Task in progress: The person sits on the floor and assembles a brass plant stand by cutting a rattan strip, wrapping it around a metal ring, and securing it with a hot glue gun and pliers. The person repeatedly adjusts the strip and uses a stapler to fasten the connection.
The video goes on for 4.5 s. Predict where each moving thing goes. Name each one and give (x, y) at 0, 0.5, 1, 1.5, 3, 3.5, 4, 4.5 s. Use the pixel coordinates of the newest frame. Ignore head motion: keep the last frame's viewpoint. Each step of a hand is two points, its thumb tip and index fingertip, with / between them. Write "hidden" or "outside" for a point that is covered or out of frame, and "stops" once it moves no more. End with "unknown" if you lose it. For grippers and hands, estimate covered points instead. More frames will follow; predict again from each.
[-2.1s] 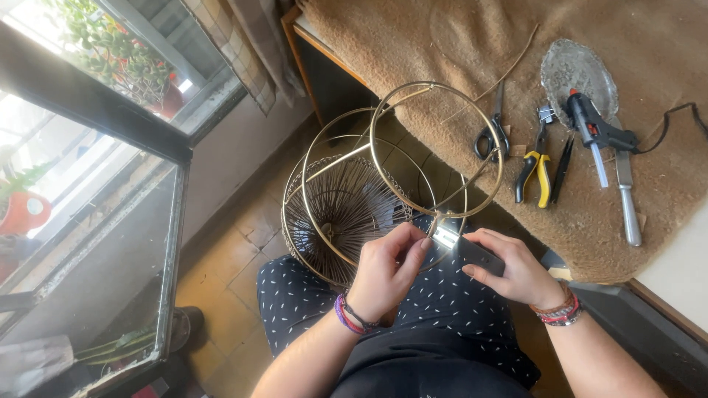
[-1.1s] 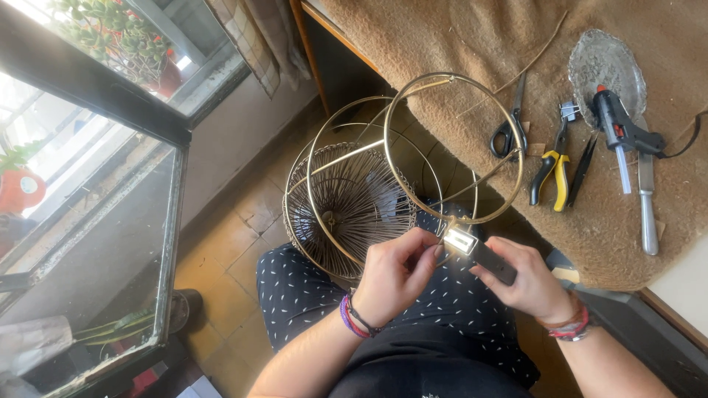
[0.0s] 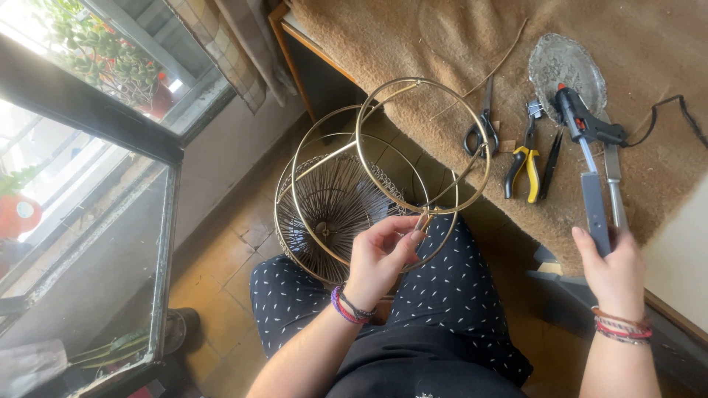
left hand: (420, 234)/(422, 224) (416, 231)/(421, 225) (414, 230)/(421, 223) (416, 237)/(422, 226) (417, 238)/(425, 243) (422, 233)/(424, 229) stops
right hand: (577, 230)/(593, 235) (575, 216)/(624, 219) (444, 237)/(448, 221) (423, 228)/(420, 216) (433, 220)/(435, 222) (430, 230)/(435, 233) (430, 226)/(430, 228) (502, 191)/(540, 169)

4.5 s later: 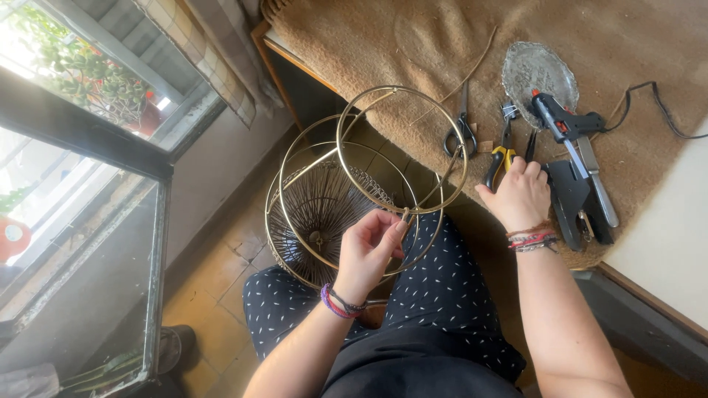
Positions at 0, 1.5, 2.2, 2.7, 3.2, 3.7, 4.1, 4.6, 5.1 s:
yellow and black pliers: (503, 156) (443, 255) (445, 249) (506, 237) (509, 159) (505, 167) stops
black tweezers: (531, 147) (531, 147) (531, 147) (531, 147) (531, 147) (531, 147) (530, 151) (491, 183) (416, 244)
left hand: (404, 225)/(402, 227) (395, 228)/(401, 222) (397, 230)/(400, 230) (401, 226)/(402, 225) (396, 230)/(406, 221) (399, 231)/(398, 217) (399, 242)/(399, 226) stops
right hand: (483, 188)/(517, 165) (462, 279)/(438, 282) (466, 267)/(451, 242) (506, 250)/(508, 233) (486, 183)/(521, 168) (526, 173)/(536, 166) (521, 174)/(529, 171) (496, 244)/(504, 241) (450, 262)/(441, 247)

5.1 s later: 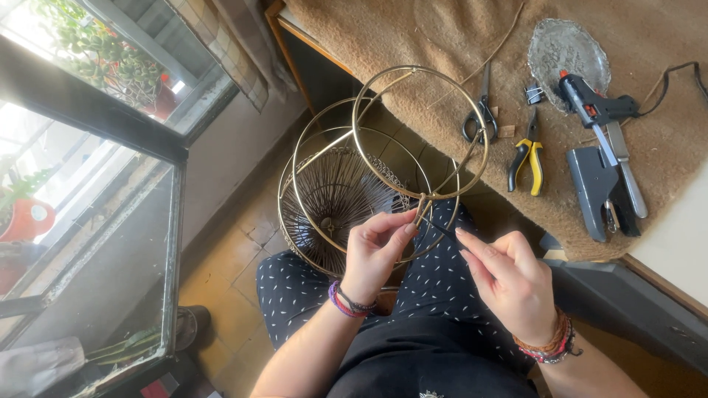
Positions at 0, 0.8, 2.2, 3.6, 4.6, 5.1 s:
black tweezers: (439, 229) (439, 229) (454, 241) (453, 240) (459, 242) (437, 233)
right hand: (470, 250)/(461, 234) (467, 255)/(456, 234) (464, 247)/(455, 231) (456, 245)/(449, 227) stops

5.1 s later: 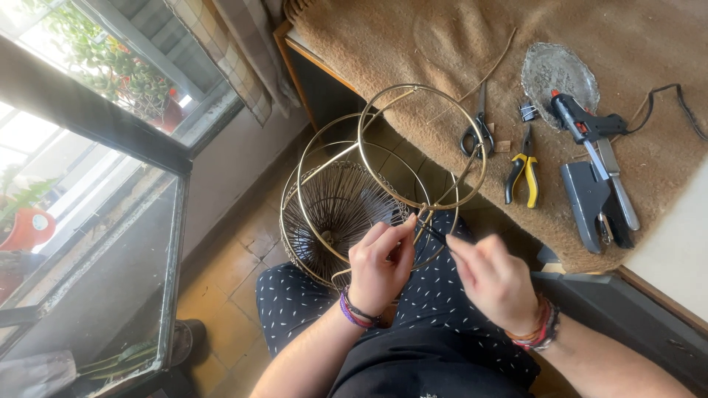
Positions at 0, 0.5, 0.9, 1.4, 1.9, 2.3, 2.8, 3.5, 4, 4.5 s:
black tweezers: (440, 237) (465, 245) (440, 233) (465, 243) (463, 244) (462, 243) (459, 245) (435, 237) (453, 246) (542, 217)
right hand: (457, 256)/(452, 240) (459, 251)/(457, 236) (459, 253)/(452, 238) (461, 251)/(456, 238) (460, 248)/(455, 237) (459, 251)/(452, 234) (458, 251)/(454, 236) (454, 255)/(447, 242) (459, 258)/(454, 241) (544, 233)/(549, 218)

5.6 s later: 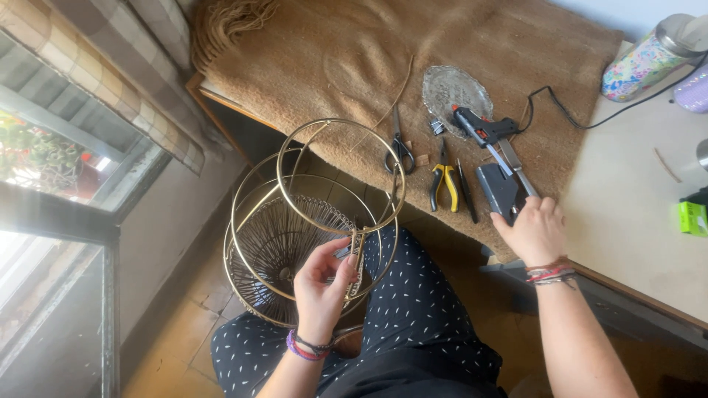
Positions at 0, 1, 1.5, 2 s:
dark gray plier stapler: (503, 192) (397, 276) (378, 260) (380, 255)
left hand: (354, 258)/(350, 244) (342, 257)/(348, 263) (338, 258)/(341, 263) (339, 257)/(341, 263)
right hand: (494, 214)/(533, 208) (397, 293)/(388, 268) (379, 278)/(378, 274) (380, 279)/(376, 271)

